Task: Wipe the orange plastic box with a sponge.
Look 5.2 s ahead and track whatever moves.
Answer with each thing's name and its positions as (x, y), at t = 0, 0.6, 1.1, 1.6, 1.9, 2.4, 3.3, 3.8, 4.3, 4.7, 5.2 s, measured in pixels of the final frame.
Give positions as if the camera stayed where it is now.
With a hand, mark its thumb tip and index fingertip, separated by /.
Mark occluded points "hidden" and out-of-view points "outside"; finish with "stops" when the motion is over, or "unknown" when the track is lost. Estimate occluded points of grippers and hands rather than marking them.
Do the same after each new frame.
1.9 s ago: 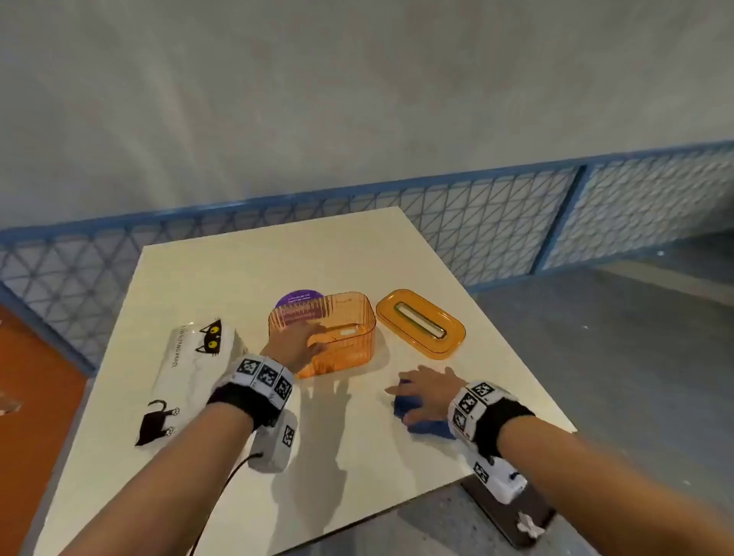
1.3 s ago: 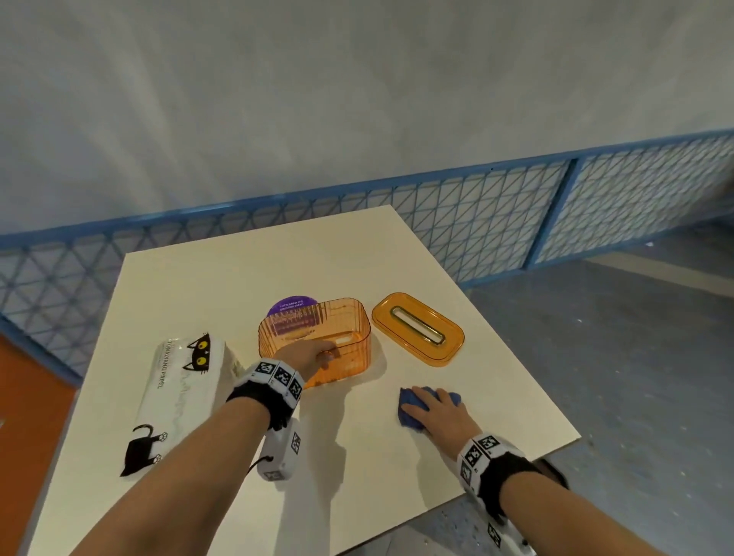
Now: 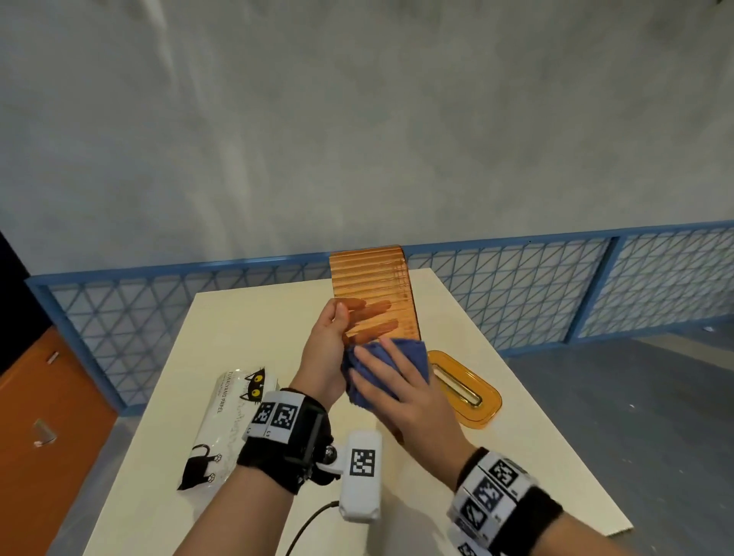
orange ribbed plastic box: (375, 315) (371, 312) (387, 337) (388, 368) (380, 368) (391, 366) (378, 367) (371, 367) (370, 373) (373, 383) (331, 409)
blue sponge cloth: (388, 369) (393, 362) (400, 259) (387, 316) (365, 310) (371, 307) (368, 300) (338, 296) (334, 313) (366, 298) (331, 331)
left hand: (343, 300)/(367, 303) (337, 303)/(360, 297) (369, 317)/(382, 300) (355, 316)/(380, 295) (312, 301)/(371, 297) (326, 315)/(378, 308) (336, 325)/(380, 335) (344, 336)/(375, 334) (352, 341)/(372, 332) (382, 381)/(371, 341) (325, 354)/(334, 326)
right hand: (370, 401)/(353, 368) (381, 393)/(358, 361) (392, 256)/(378, 239) (377, 322)/(358, 293) (356, 314)/(337, 287) (363, 304)/(346, 283) (361, 303)/(341, 282) (341, 309)/(317, 288) (341, 325)/(311, 303) (362, 296)/(342, 278) (336, 351)/(304, 327)

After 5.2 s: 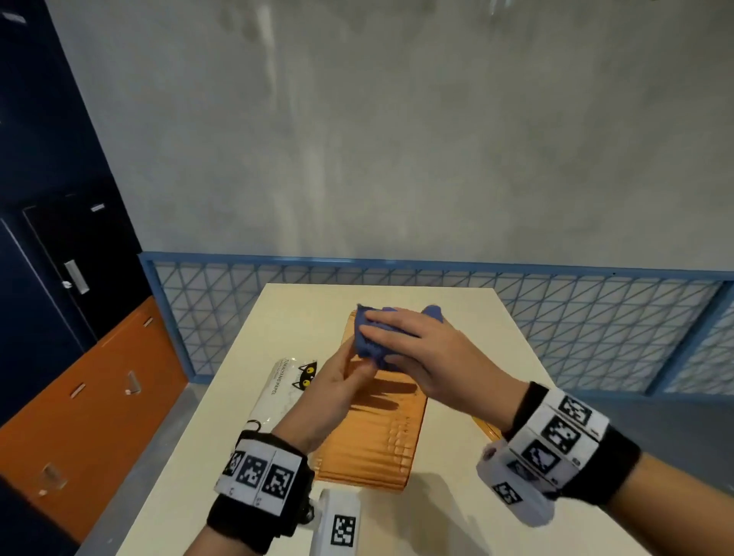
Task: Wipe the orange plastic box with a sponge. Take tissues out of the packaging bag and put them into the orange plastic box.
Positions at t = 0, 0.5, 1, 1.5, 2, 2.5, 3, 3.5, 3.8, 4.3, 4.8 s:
orange ribbed plastic box: (374, 410) (371, 390) (380, 376) (366, 385) (394, 409) (411, 414) stops
blue sponge cloth: (388, 334) (367, 325) (404, 309) (461, 386) (472, 455) (490, 458) (442, 464) stops
clear tissue packaging bag with cat print: (282, 395) (282, 395) (282, 395) (282, 395) (282, 395) (282, 395) (282, 395) (284, 423) (283, 422) (264, 431) (260, 436)
left hand: (376, 357)/(388, 331) (371, 375)/(387, 362) (393, 400)/(411, 385) (392, 416)/(413, 415) (421, 438)/(433, 439) (442, 442)/(453, 436) (370, 419)/(363, 372) (269, 475)/(267, 417) (262, 438)/(273, 420) (211, 434)/(226, 432) (224, 455)/(230, 459)
right hand: (387, 356)/(360, 328) (367, 314)/(347, 297) (398, 290)/(382, 297) (452, 384)/(440, 375) (455, 486)/(449, 451) (468, 474)/(474, 476) (427, 396)/(435, 413) (318, 419)/(328, 423) (323, 416)/(327, 430) (331, 419)/(333, 435) (329, 430)/(333, 449)

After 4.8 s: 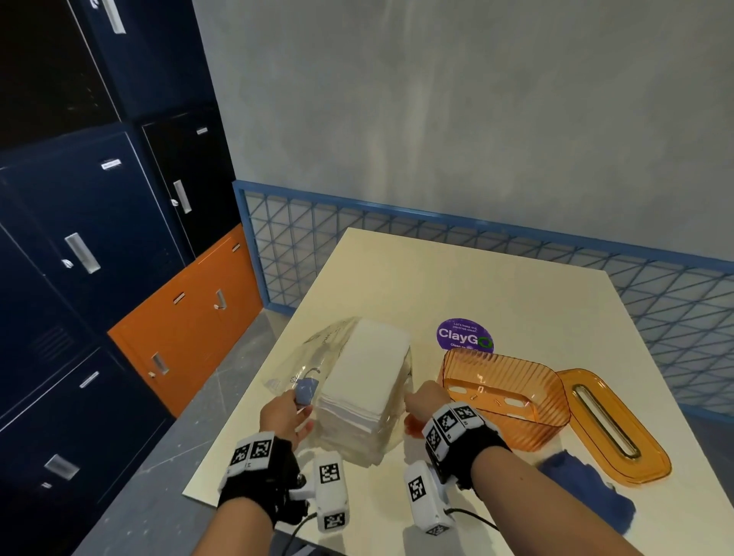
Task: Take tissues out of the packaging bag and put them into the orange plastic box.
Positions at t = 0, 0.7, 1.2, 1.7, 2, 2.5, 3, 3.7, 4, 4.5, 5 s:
orange ribbed plastic box: (505, 397) (490, 401) (499, 406) stops
clear tissue packaging bag with cat print: (350, 390) (368, 394) stops
white folded tissues: hidden hidden hidden hidden (385, 344) (416, 338) (372, 338) (370, 343) (379, 349) (517, 357) (520, 391)
left hand: (304, 391)/(309, 396) (362, 372)/(354, 356) (385, 372)/(370, 369) (374, 371)/(370, 364) (361, 358)/(363, 352) (372, 366)/(383, 357) (340, 336)/(315, 310) (325, 355)/(327, 336) (339, 361)/(336, 344) (449, 345)/(442, 346) (447, 379)/(451, 368)
right hand: (406, 392)/(409, 412) (505, 358)/(507, 364) (559, 416)/(561, 398) (554, 426)/(559, 407) (546, 404)/(563, 385) (405, 296)/(402, 317) (390, 309)/(381, 301) (399, 350)/(397, 334) (404, 364)/(405, 346) (530, 371)/(530, 373) (532, 402)/(535, 400)

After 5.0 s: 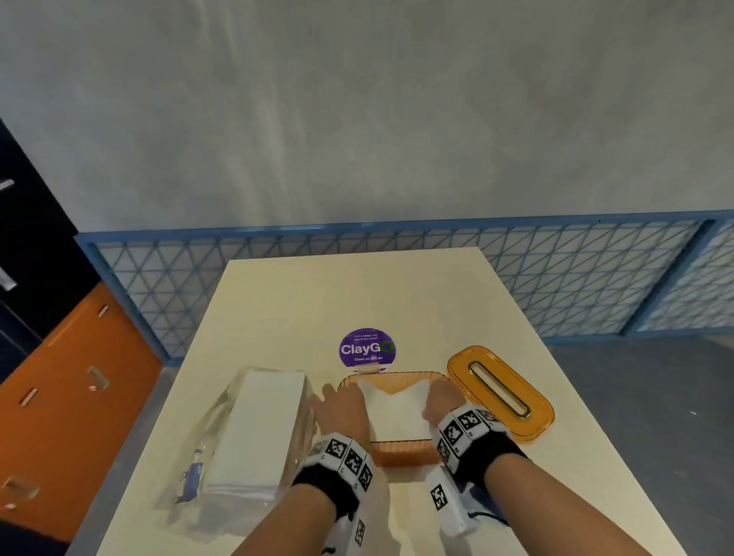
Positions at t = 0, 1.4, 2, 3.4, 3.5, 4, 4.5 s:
white folded tissues: (397, 413) (391, 441) (391, 441) (391, 441) (391, 441) hidden hidden
white folded tissues: hidden hidden (237, 382) (222, 447) (224, 445) (385, 410) (400, 418)
left hand: (349, 405)/(352, 390) (277, 407)/(269, 406) (239, 385)/(242, 393) (208, 437)/(209, 422) (210, 430)/(211, 423) (339, 383)/(343, 387) (350, 395)/(359, 370)
right hand: (431, 399)/(435, 394) (456, 396)/(452, 395) (410, 354)/(417, 348) (298, 415)/(294, 394) (301, 410)/(297, 390) (429, 392)/(445, 396) (433, 406)/(431, 394)

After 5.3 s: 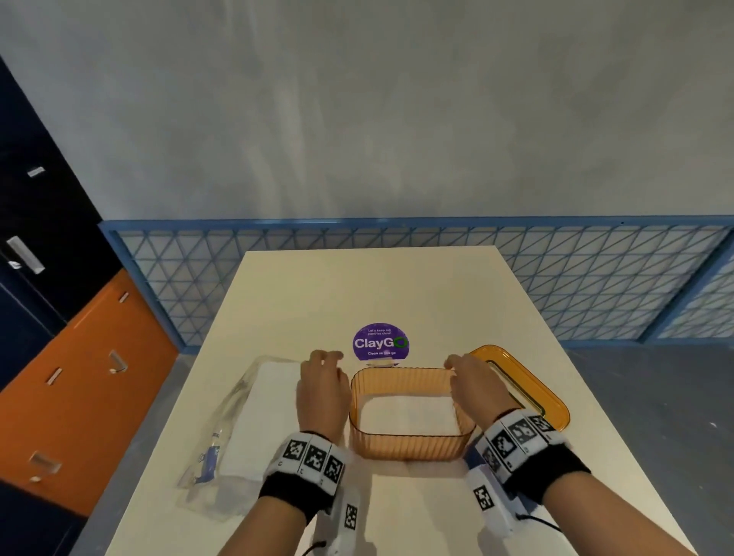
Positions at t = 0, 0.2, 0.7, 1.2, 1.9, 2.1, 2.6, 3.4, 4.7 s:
white folded tissues: hidden hidden hidden (277, 379) (312, 379) (285, 377) (268, 403) (267, 400) (404, 414)
left hand: (338, 368)/(340, 350) (322, 396)/(287, 386) (295, 398)/(288, 394) (284, 404)/(281, 389) (311, 432)/(285, 379) (240, 432)/(214, 401) (211, 417)/(216, 409) (218, 421)/(211, 406) (361, 392)/(375, 370)
right hand: (459, 370)/(448, 360) (465, 392)/(462, 389) (467, 403)/(463, 388) (466, 401)/(461, 384) (314, 367)/(311, 356) (300, 361)/(295, 351) (306, 401)/(298, 387) (304, 392)/(295, 372) (441, 395)/(440, 384)

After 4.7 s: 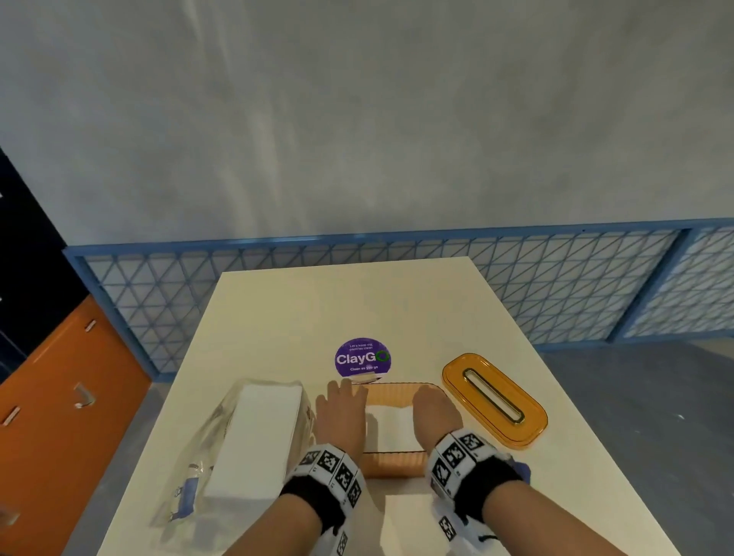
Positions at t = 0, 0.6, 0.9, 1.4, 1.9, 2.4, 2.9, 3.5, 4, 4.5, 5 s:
white folded tissues: hidden hidden hidden hidden (264, 404) (263, 404) (285, 386) (280, 381) (254, 391) (248, 428) (255, 441)
left hand: (346, 409)/(358, 385) (366, 401)/(372, 394) (296, 419)/(268, 412) (275, 428)/(272, 420) (269, 424)/(271, 423) (253, 415)/(260, 410) (277, 422)/(278, 418) (227, 415)/(202, 403) (208, 414)/(202, 393) (202, 440)/(199, 415) (211, 461)/(207, 438)
right hand: (424, 406)/(423, 395) (416, 410)/(406, 401) (443, 398)/(443, 379) (449, 402)/(443, 379) (449, 402)/(444, 380) (439, 389)/(442, 369) (299, 364)/(290, 383) (316, 360)/(298, 345) (302, 380)/(302, 349) (286, 419)/(281, 379) (294, 436)/(280, 398)

